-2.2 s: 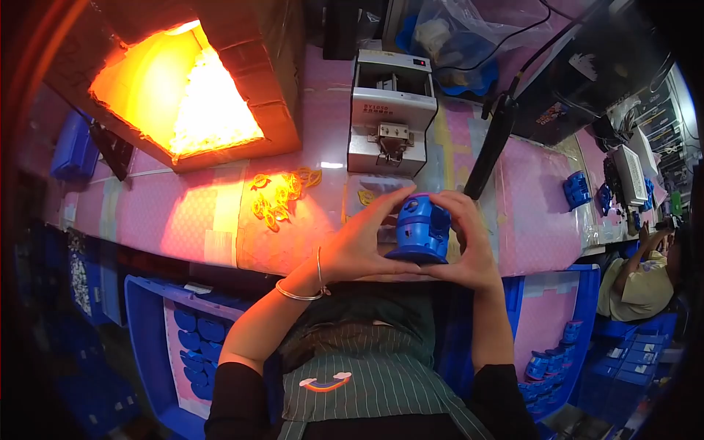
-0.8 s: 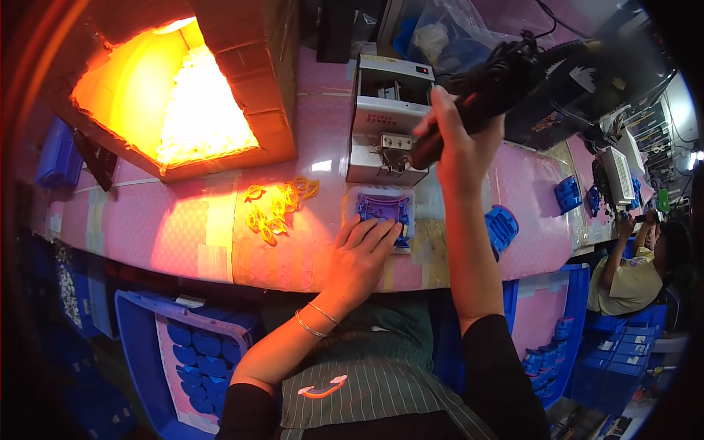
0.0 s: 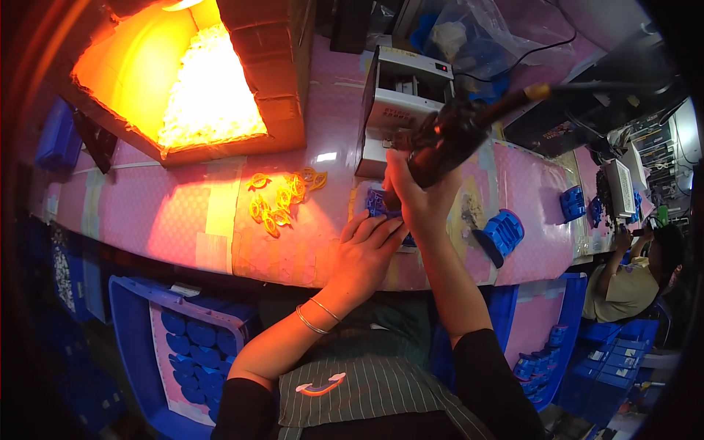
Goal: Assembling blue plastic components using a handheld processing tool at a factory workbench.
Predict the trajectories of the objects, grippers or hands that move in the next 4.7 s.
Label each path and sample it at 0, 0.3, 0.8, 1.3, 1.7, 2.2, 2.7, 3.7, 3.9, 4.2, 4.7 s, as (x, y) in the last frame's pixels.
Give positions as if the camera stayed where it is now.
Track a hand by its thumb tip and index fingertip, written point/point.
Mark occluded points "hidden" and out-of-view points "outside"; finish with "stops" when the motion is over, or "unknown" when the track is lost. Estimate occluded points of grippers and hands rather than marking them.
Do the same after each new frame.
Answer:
black electric screwdriver: (438, 154) (436, 166) (486, 131) (448, 124) (417, 136) (434, 136) (487, 155) (494, 163) stops
blue toy shell with purple insert: (385, 213) (382, 212) (394, 215) (390, 214) (381, 213) (384, 211) (390, 214) (368, 213) (375, 206) (374, 207) (380, 226)
blue toy shell with base: (499, 235) (499, 235) (499, 235) (499, 235) (499, 235) (499, 235) (499, 235) (384, 213) (393, 212) stops
left hand: (389, 248)/(403, 225) (390, 251)/(398, 232) (391, 248)/(407, 225) (390, 249)/(405, 222) (390, 252)/(401, 232) (390, 250)/(404, 229) (389, 246)/(404, 223) (342, 232)/(348, 215) (379, 251)/(392, 231) (376, 257)/(390, 233) (370, 256)/(374, 223)
right hand: (393, 155)/(410, 141) (385, 176)/(408, 152) (449, 109)/(457, 109) (407, 112)/(414, 107) (372, 146)/(387, 134) (391, 138)/(408, 131) (475, 156)/(495, 138) (385, 241)/(395, 176) (390, 237)/(397, 174) (392, 239)/(396, 177) (381, 274)/(409, 186)

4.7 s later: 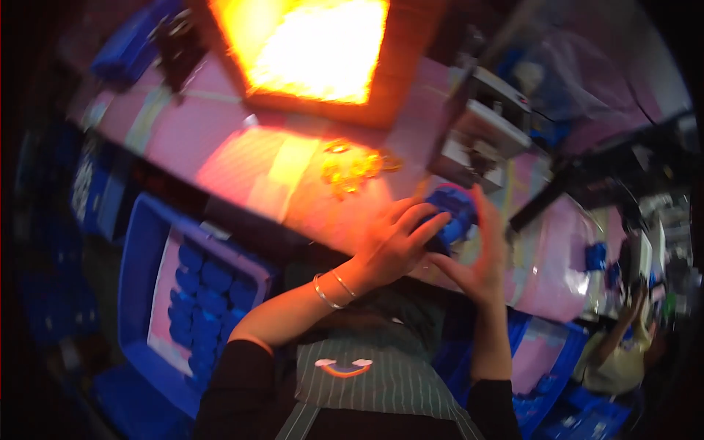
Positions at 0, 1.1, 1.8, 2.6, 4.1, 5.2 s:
black electric screwdriver: (543, 198) (543, 198) (543, 198) (543, 198) (543, 198) (546, 136)
blue toy shell with purple insert: (444, 218) (178, 357) (180, 349) hidden hidden hidden
blue toy shell with base: (455, 214) (181, 360) (183, 350) hidden hidden hidden
blue toy shell with purple insert: hidden hidden hidden (518, 258) (456, 233) (452, 218)
blue toy shell with base: hidden hidden hidden (526, 265) (552, 256) (534, 248)
left hand: (424, 243)/(444, 212) (181, 349)/(178, 360) (183, 342)/(179, 351) (325, 146)/(328, 140) (439, 262)/(457, 187) (437, 243)/(459, 224)
right hand: (432, 261)/(481, 190) (510, 389)/(527, 392) (569, 328)/(585, 327) (520, 285)/(533, 253) (526, 280)/(566, 245) (528, 113)/(529, 120)

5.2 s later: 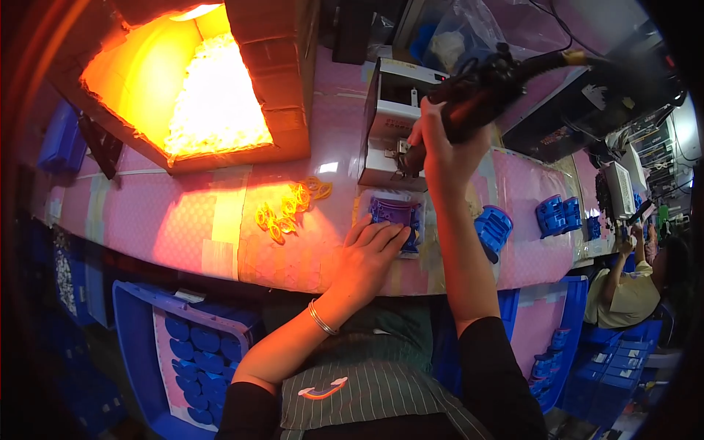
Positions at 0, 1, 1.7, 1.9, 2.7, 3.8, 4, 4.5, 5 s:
black electric screwdriver: (462, 113) (434, 178) (460, 113) (444, 130) (419, 165) (498, 170) stops
blue toy shell with purple insert: (395, 223) (385, 218) (396, 220) (393, 220) (382, 217) (391, 220) (385, 219) (378, 213) (389, 237)
blue toy shell with base: (492, 232) (492, 232) (492, 232) (492, 232) (492, 232) (497, 242) (435, 235) (392, 224) (395, 236)
left hand: (389, 253)/(404, 227) (389, 255)/(398, 236) (389, 254)/(405, 228) (389, 254)/(404, 227) (387, 256)/(400, 237) (382, 252)/(400, 229) (363, 245)/(376, 230) (375, 251)/(388, 230) (380, 265)/(372, 224)
right hand: (433, 95)/(438, 102) (389, 183)/(409, 162) (430, 100)/(437, 102) (412, 118)/(417, 119) (374, 167)/(388, 153) (478, 262)/(513, 216) (425, 260)/(454, 193) (388, 247)/(401, 185) (391, 262)/(421, 187)

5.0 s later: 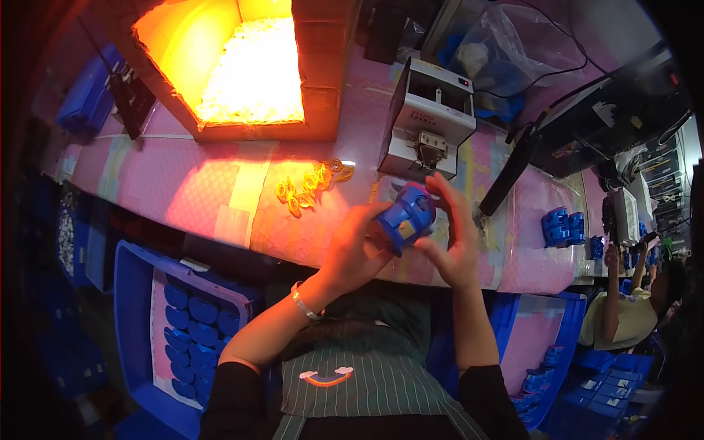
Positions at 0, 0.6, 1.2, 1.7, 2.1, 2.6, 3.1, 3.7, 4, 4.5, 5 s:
blue toy shell with purple insert: (403, 222) (214, 274) (188, 402) hidden hidden hidden hidden hidden hidden hidden hidden
blue toy shell with base: (411, 213) (206, 268) (189, 401) hidden hidden hidden hidden hidden hidden hidden hidden
blue toy shell with purple insert: (553, 228) (553, 228) (553, 228) (553, 226) (553, 225) (544, 227) (532, 233) (533, 240) (530, 236) (530, 237) (516, 229)
blue toy shell with base: (560, 227) (560, 227) (560, 227) (559, 224) (558, 222) (550, 225) (538, 232) (539, 237) (535, 233) (536, 235) (523, 228)
bunch of yellow plastic rings: (308, 184) (308, 184) (308, 184) (308, 184) (320, 172) (322, 179) hidden hidden hidden hidden hidden
bunch of yellow plastic rings: hidden hidden hidden hidden hidden hidden hidden hidden hidden (276, 40) (288, 155)
left hand: (390, 250)/(389, 207) (216, 296)/(192, 275) (192, 400)/(184, 409) (153, 335)/(136, 333) (334, 211)/(336, 162) (333, 175)/(326, 170) (276, 89)/(263, 87) (301, 58)/(294, 55) (259, 51)/(257, 48) (282, 39)/(282, 38) (289, 138)/(285, 130)
right hand: (403, 243)/(437, 176) (404, 222)/(388, 186) (496, 186)/(489, 175) (527, 202)/(531, 194) (551, 213)/(576, 206) (535, 225)/(558, 209) (522, 235)/(550, 214) (520, 239)/(550, 223) (518, 235)/(548, 220) (518, 236)/(549, 220) (504, 229)/(536, 210)

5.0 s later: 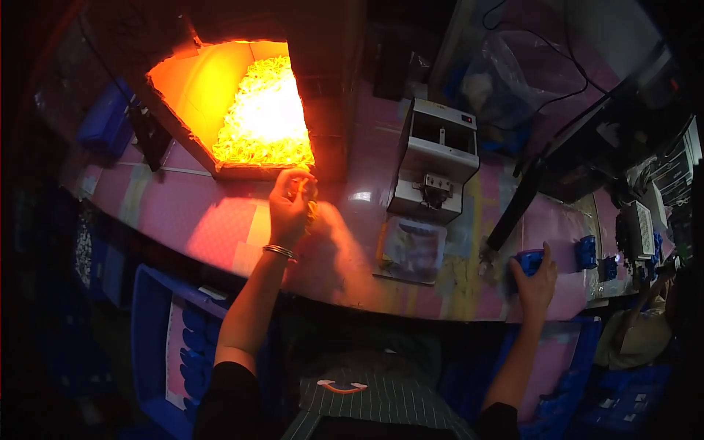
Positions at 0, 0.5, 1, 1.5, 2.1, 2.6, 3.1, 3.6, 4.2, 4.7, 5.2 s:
black electric screwdriver: (515, 207) (515, 207) (515, 207) (515, 207) (515, 207) (518, 172) (476, 165) (455, 199) (471, 193) (481, 162) (449, 177)
blue toy shell with purple insert: (528, 262) (504, 271) (499, 270) (474, 265) (413, 252) (416, 252) (418, 252) (413, 250) (416, 250) (420, 251) (413, 252)
blue toy shell with base: (533, 262) (555, 273) (542, 280) stops
bunch of yellow plastic rings: (305, 198) (329, 216) (318, 218) stops
left hand: (306, 179)/(302, 172) (327, 218)/(328, 201) (369, 213)/(368, 211) (401, 245)/(403, 242) (411, 281)/(423, 261) stops
right hand: (515, 263)/(548, 242) (546, 269)/(568, 253) (509, 295)/(512, 269) (473, 291)/(485, 268) (482, 240)/(504, 222) (487, 163)/(504, 156) (444, 153)/(451, 150) (419, 199)/(433, 188) (442, 182)/(449, 180) (448, 148)/(453, 151) (413, 179)/(422, 177)

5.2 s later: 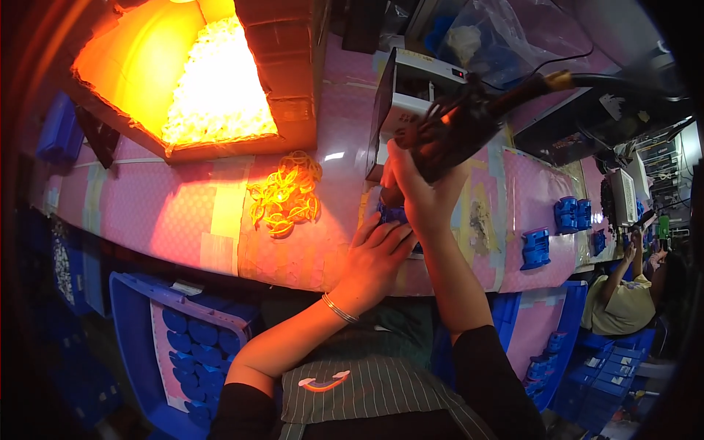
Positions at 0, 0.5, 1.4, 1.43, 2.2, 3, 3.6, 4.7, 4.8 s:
black electric screwdriver: (442, 141) (433, 165) (515, 165) stops
blue toy shell with purple insert: (395, 220) (386, 219) (396, 219) (397, 220) (389, 216) (417, 233) (134, 320) hidden hidden
blue toy shell with base: (536, 249) (536, 249) (537, 252) (538, 255) (407, 227) (388, 276) (137, 328) hidden hidden
left hand: (399, 257)/(413, 233) (399, 259)/(408, 241) (396, 253)/(411, 229) (397, 253)/(412, 229) (368, 243)/(377, 227) (396, 273)/(386, 231) (135, 327)/(130, 329) (183, 218)/(181, 211) (236, 196)/(233, 188)
right hand: (397, 144)/(408, 141) (376, 169)/(399, 147) (522, 266)/(542, 219) (522, 275)/(542, 229) (396, 249)/(414, 189) (439, 238)/(429, 186) (457, 221)/(438, 185) (557, 203)/(579, 193) (556, 210)/(578, 197)

